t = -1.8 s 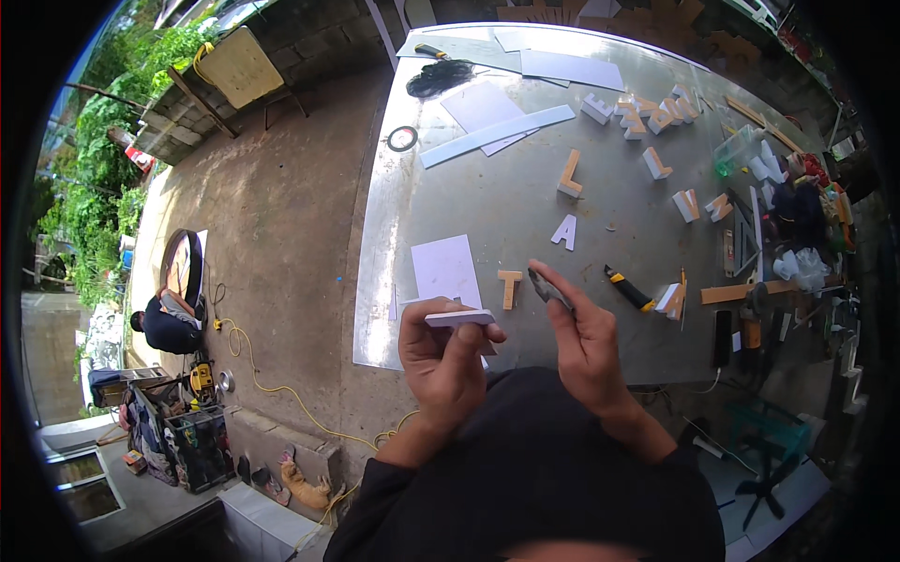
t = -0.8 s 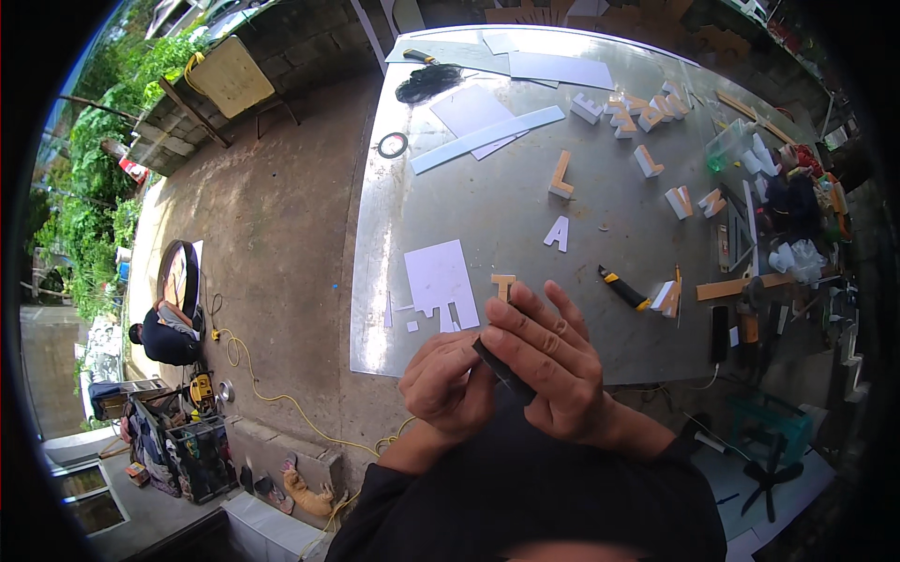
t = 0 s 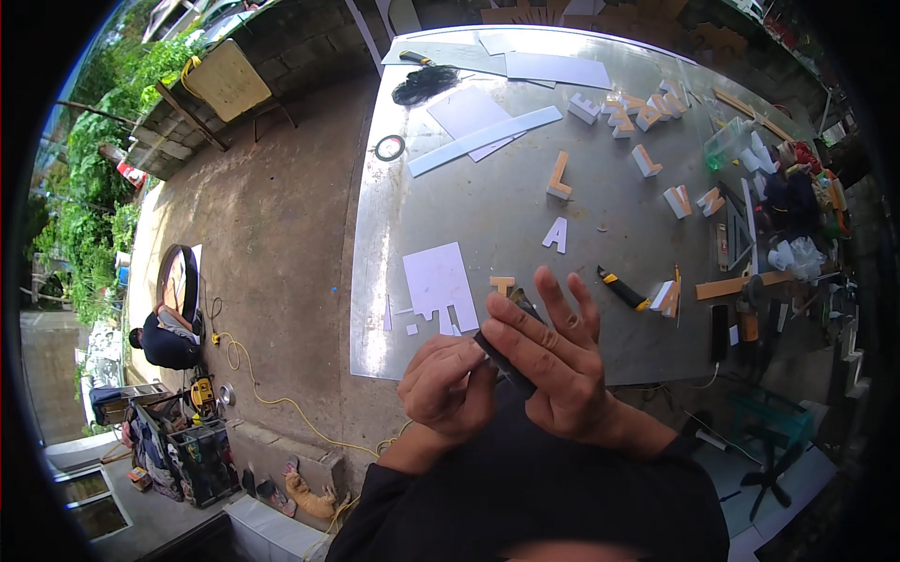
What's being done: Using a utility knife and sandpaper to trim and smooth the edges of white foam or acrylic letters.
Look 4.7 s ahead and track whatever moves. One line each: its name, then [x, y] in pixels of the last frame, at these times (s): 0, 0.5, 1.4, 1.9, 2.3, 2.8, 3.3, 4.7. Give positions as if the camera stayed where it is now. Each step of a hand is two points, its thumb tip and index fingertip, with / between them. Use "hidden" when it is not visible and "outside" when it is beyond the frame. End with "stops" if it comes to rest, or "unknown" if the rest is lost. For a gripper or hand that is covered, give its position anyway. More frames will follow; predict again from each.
flat white foam letter T: [489, 351] [489, 351] [510, 348] [518, 350] [497, 362] hidden hidden [488, 301]
folded dark sandpaper: [509, 351] [531, 339] [569, 317] [608, 327] [524, 378] [515, 369] [510, 352] [535, 352]
left hand: [490, 344]/[484, 338] [490, 343]/[479, 337] [472, 349]/[454, 309] [504, 367]/[492, 347] [503, 371]/[492, 361] [501, 364]/[486, 357] [501, 356]/[486, 352] [489, 344]/[495, 346]

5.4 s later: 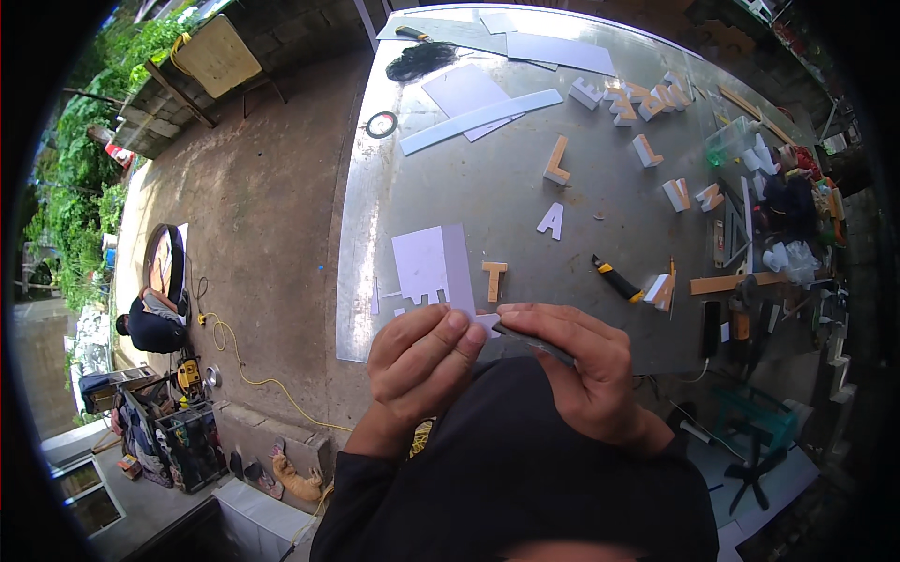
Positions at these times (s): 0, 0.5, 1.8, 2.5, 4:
flat white foam letter T: [460, 284] [470, 285] [475, 279] [424, 300] [597, 384]
folded dark sandpaper: [534, 343] [533, 341] [516, 329] [586, 362] [610, 311]
left hand: [471, 329]/[479, 332] [481, 332]/[486, 333] [482, 323]/[487, 326] [445, 335]/[443, 349] [570, 344]/[577, 335]
right hand: [544, 344]/[515, 315] [548, 338]/[510, 307] [546, 340]/[506, 302] [585, 362]/[572, 338] [590, 338]/[590, 334]

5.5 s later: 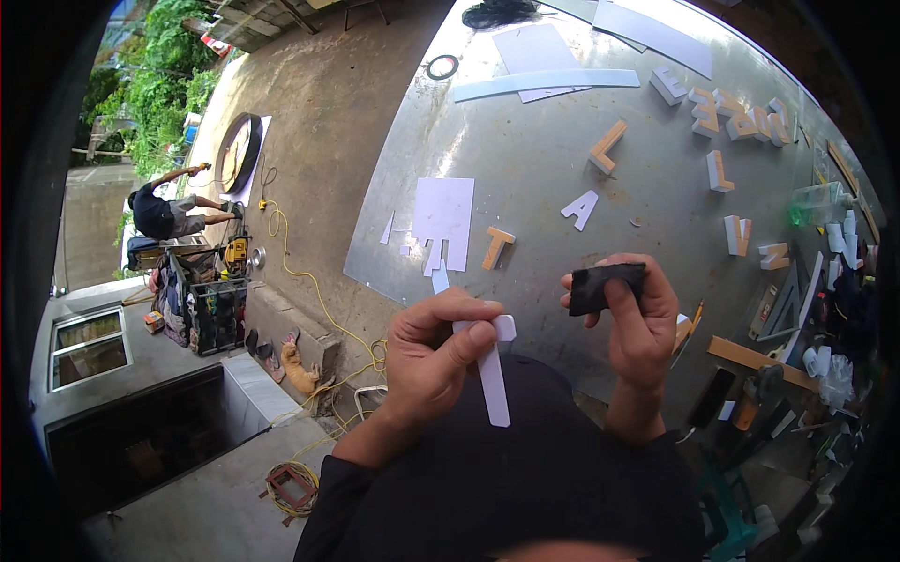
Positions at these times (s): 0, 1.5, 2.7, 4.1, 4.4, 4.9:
flat white foam letter T: [491, 368] [490, 372] [477, 333] [453, 321] [460, 326] [467, 369]
folded dark sandpaper: [605, 287] [545, 318] [528, 395] [589, 327] [587, 328] [587, 319]
left hand: [483, 331]/[493, 307] [493, 305]/[515, 306] [474, 316]/[457, 283] [478, 337]/[488, 312] [496, 357]/[493, 333] [499, 349]/[491, 324]
right hand: [615, 278]/[601, 265] [530, 345]/[511, 334] [538, 389]/[531, 385] [594, 335]/[579, 312] [588, 330]/[574, 297] [586, 324]/[582, 282]

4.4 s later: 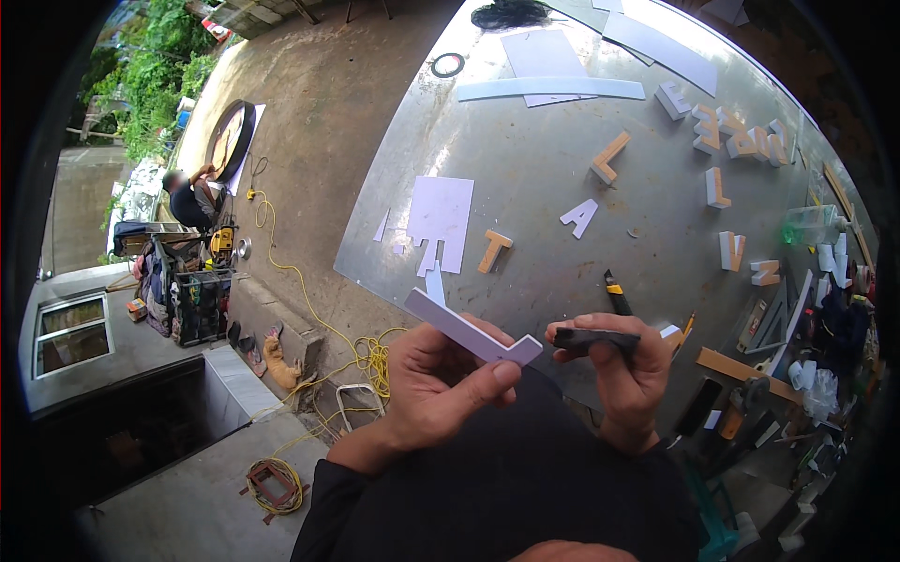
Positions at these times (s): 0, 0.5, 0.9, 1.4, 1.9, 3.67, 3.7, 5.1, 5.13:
flat white foam letter T: [471, 334] [476, 379] [492, 396] [482, 381] [474, 368] [462, 364] [457, 360] [399, 336] [400, 339]
folded dark sandpaper: [596, 340] [599, 331] [539, 333] [534, 336] [525, 322] [497, 319] [495, 317] [534, 316] [526, 323]
left hand: [508, 367]/[505, 342] [509, 359]/[505, 334] [500, 366]/[502, 339] [497, 358]/[498, 337] [497, 349]/[493, 333] [470, 337]/[468, 326] [469, 337]/[467, 326] [445, 342]/[438, 322] [446, 342]/[438, 322]
right hand: [597, 341]/[586, 308] [596, 336]/[598, 295] [541, 350]/[523, 319] [532, 348]/[513, 324] [528, 340]/[508, 315] [501, 329]/[477, 305] [502, 331]/[477, 307] [541, 315]/[519, 271] [539, 319]/[510, 283]

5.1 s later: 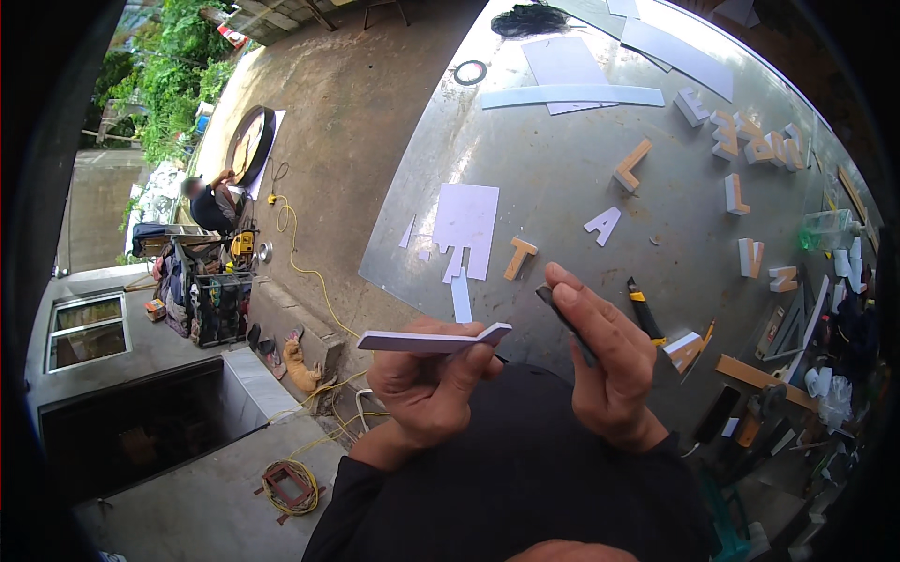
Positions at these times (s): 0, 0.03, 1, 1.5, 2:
flat white foam letter T: [436, 341] [437, 344] [425, 352] [443, 373] [448, 397]
folded dark sandpaper: [567, 323] [560, 330] [550, 280] [554, 328] [502, 338]
right hand: [573, 323]/[554, 281] [571, 326]/[546, 292] [566, 298]/[543, 259] [570, 339]/[544, 294] [521, 357]/[484, 336]

